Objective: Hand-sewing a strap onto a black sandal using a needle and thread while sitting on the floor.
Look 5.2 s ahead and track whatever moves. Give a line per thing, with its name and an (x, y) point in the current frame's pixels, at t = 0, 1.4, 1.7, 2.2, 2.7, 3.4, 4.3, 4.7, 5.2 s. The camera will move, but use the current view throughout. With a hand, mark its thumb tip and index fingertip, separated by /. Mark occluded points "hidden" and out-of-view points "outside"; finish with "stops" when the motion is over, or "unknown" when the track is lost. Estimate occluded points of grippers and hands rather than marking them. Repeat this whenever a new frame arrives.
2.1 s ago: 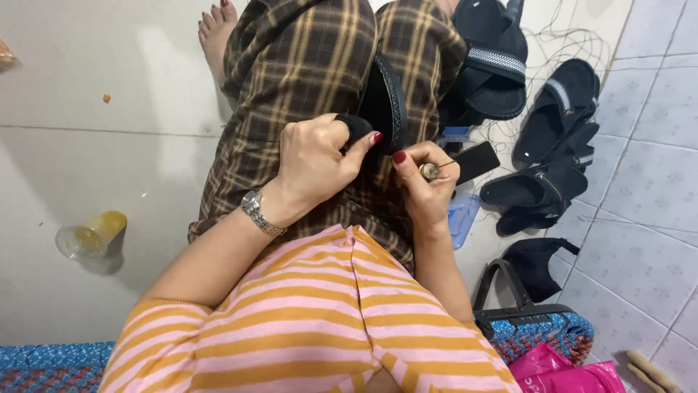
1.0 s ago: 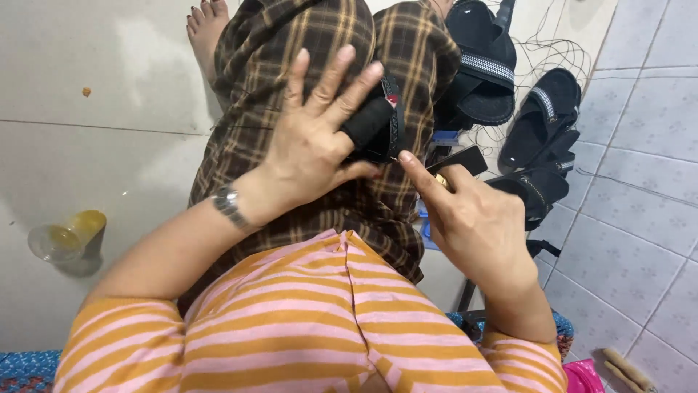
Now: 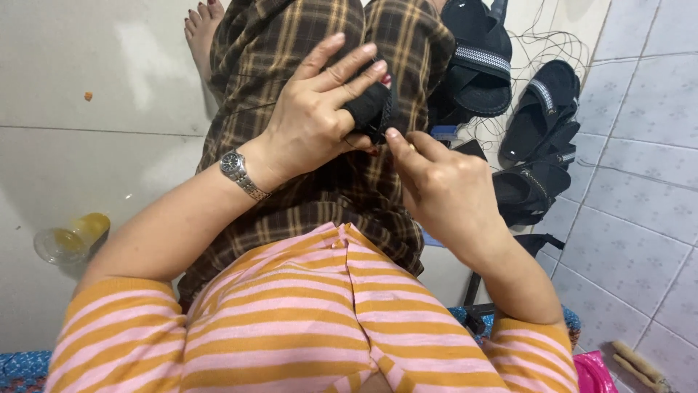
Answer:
black sandal with patterned strap: (377, 105) (371, 104) (378, 105) (371, 108) (371, 108) (371, 108) (371, 108) (376, 116) (387, 121)
wooden-handled sewing awl: (412, 148) (433, 208) (440, 204) (420, 213) (419, 199) (418, 180) (431, 173) stops
thin black thread: hidden (392, 188) (387, 186) (367, 195) (313, 142) (376, 165) (330, 149) (365, 160) hidden
left hand: (369, 139)/(376, 99) (362, 157)/(369, 131) (372, 160)/(376, 130) (348, 189)/(347, 171) (100, 54)/(60, 7) (365, 137)/(349, 142) (102, 91)/(67, 83) (366, 173)/(380, 101) (375, 158)/(379, 125)
right hand: (407, 167)/(392, 134) (391, 215)/(399, 205) (405, 208)/(408, 207) (392, 207)/(384, 190) unknown

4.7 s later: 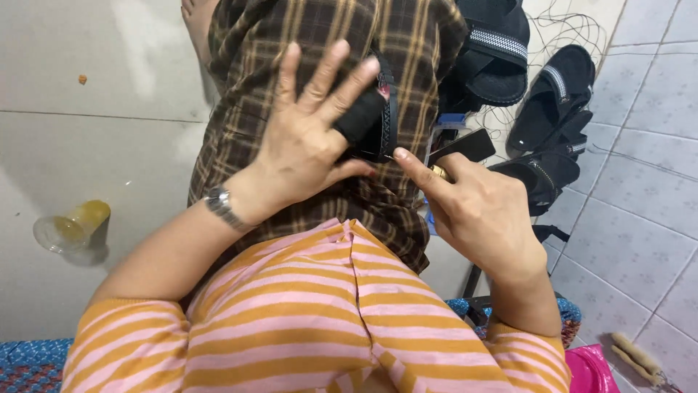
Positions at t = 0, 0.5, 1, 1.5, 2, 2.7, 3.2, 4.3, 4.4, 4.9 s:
wooden-handled sewing awl: (436, 171) (442, 170) (419, 157) (414, 177) (395, 177) (435, 225) (438, 217) (576, 190) (442, 196) (420, 188)
thin black thread: (369, 154) hidden hidden hidden (369, 170) (390, 193) (389, 192) (339, 146) (346, 150) (380, 167)
left hand: (369, 167)/(383, 93) (379, 151)/(383, 117) (372, 146)/(376, 109) (354, 167)/(345, 163) (359, 179)/(363, 166) (378, 175)/(380, 147) (379, 176)/(381, 144) (264, 119)/(271, 109) (340, 174)/(348, 157) (367, 150)/(363, 144)
right hand: (433, 186)/(401, 149) (441, 193)/(410, 149) (418, 173)/(402, 137) (408, 184)/(412, 166) (403, 185)/(398, 169) (397, 220)/(404, 213) (403, 217)/(405, 220) (562, 181)/(583, 157) (422, 185)/(433, 158) (383, 176)/(385, 182)

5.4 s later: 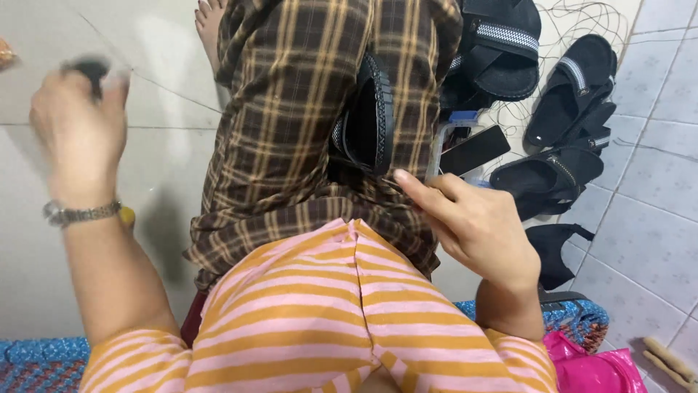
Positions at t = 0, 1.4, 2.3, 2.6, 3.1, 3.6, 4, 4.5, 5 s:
black sandal with patterned strap: (366, 115) (366, 115) (366, 115) (366, 115) (373, 114) (379, 116) (382, 117) (359, 116) (359, 116)
wooden-handled sewing awl: (430, 187) (401, 175) (399, 178) (395, 179) (444, 221) (439, 226) (484, 193) hidden hidden
thin black thread: (311, 148) hidden (364, 187) (370, 177) (395, 199) (393, 198) (425, 185) (328, 161) hidden
left hand: (115, 79)/(103, 74) (365, 174)/(351, 160) (339, 200)/(355, 181) (360, 189)/(363, 170) (372, 182)/(375, 156) (377, 180)/(377, 158) (387, 183)/(387, 170) (257, 128)/(231, 109) (376, 192)/(350, 154)
right hand: (424, 207)/(401, 172) (410, 192)/(399, 167) (402, 186)/(404, 175) (407, 186)/(398, 174) (415, 222)/(413, 214) (404, 232)/(414, 216) (453, 194)/(450, 194) (463, 192)/(457, 184) (413, 109)/(434, 62)

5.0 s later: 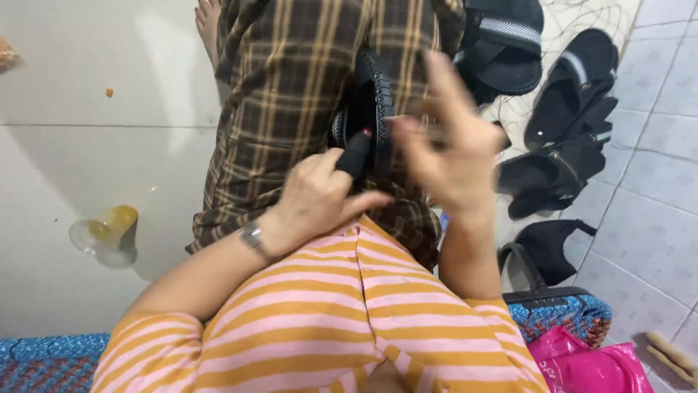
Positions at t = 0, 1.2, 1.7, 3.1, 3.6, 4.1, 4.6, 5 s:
wooden-handled sewing awl: hidden (424, 195) (442, 181) (400, 175) (406, 189) (419, 203) (433, 218) (451, 204)
thin black thread: hidden hidden (334, 163) hidden (377, 184) (387, 194) (397, 203) (391, 186)
left hand: (379, 191)/(354, 152) (359, 135)/(353, 151) (122, 79)/(74, 56) (376, 181)/(370, 139) (364, 192)/(370, 181) (368, 186)/(378, 160) (379, 185)/(380, 159) (365, 196)/(362, 186)
right hand: (417, 107)/(439, 60) (387, 183)/(384, 192) (434, 194)/(409, 161) (410, 188)/(401, 166) (406, 191)/(402, 179) (426, 231)/(419, 202) (396, 219)/(399, 220) (431, 205)/(421, 200)

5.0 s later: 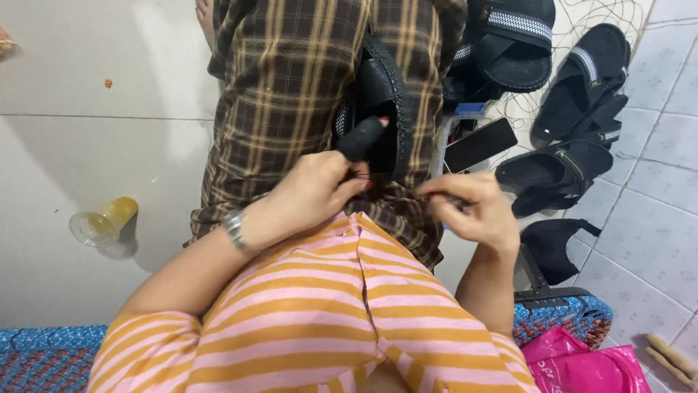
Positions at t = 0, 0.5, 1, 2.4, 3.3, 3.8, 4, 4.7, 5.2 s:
black sandal with patterned strap: (377, 106) (377, 106) (377, 106) (377, 106) (377, 106) (368, 113) (368, 113) (358, 117) (348, 113)
wooden-handled sewing awl: (452, 201) (642, 216) (418, 197) (433, 188) (411, 174) (394, 180) (390, 186) (430, 215) (433, 207)
thin black thread: (390, 181) (330, 150) (375, 182) (354, 167) (365, 177) (372, 183) (366, 178) (391, 187) (408, 192)
left hand: (363, 192)/(361, 181) (119, 54)/(96, 48) (357, 198)/(340, 209) (354, 184)/(349, 84) (383, 164)/(376, 130) (343, 205)/(363, 193) (356, 187)/(358, 172) (359, 165)/(339, 176) (359, 170)/(337, 183)
right hand: (431, 202)/(420, 196) (658, 212)/(672, 213) (382, 189)/(384, 187) (423, 198)/(396, 167) (406, 188)/(390, 161) (403, 199)/(398, 186) (402, 195)/(390, 183) (394, 213)/(402, 201) (406, 207)/(410, 205)

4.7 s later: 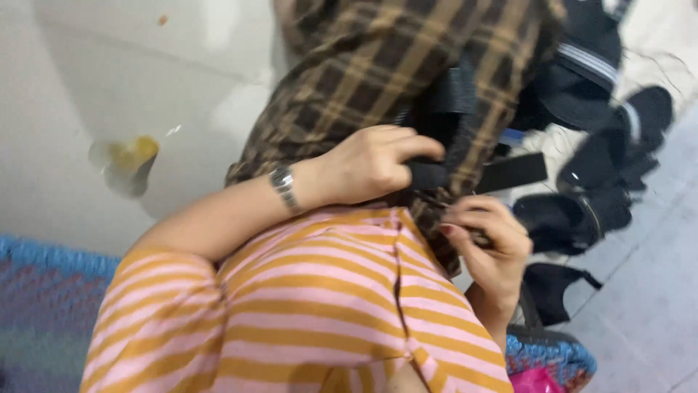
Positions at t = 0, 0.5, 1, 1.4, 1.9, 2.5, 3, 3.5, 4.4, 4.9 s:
black sandal with patterned strap: (443, 120) (437, 114) (457, 122) (452, 119) (452, 119) (452, 119) (452, 119) (452, 119) (452, 126) (458, 122)
wooden-handled sewing awl: (478, 236) (479, 228) (507, 224) (497, 221) (484, 217) (468, 212) (473, 211) (478, 208) (475, 208) (471, 198)
thin black thread: (441, 198) (454, 207) (463, 206) (430, 183) (386, 153) (434, 188) (421, 178) (408, 168) hidden hidden
left hand: (429, 169)/(403, 174) (432, 174)/(400, 180) (435, 195)/(419, 183) (410, 222)/(429, 195) (291, 71)/(286, 42) (424, 151)/(421, 167) (377, 152)/(390, 170) (366, 149)/(360, 40) (437, 192)/(447, 149) (447, 185)/(443, 145)
right hand: (441, 225)/(451, 215) (450, 222)/(454, 220) (478, 213)/(479, 209) (428, 211)/(425, 193) (656, 263)/(665, 263) (440, 190)/(439, 198) (423, 255)/(406, 238) (468, 221)/(452, 181) (475, 227)/(463, 187) (466, 222)/(452, 185)

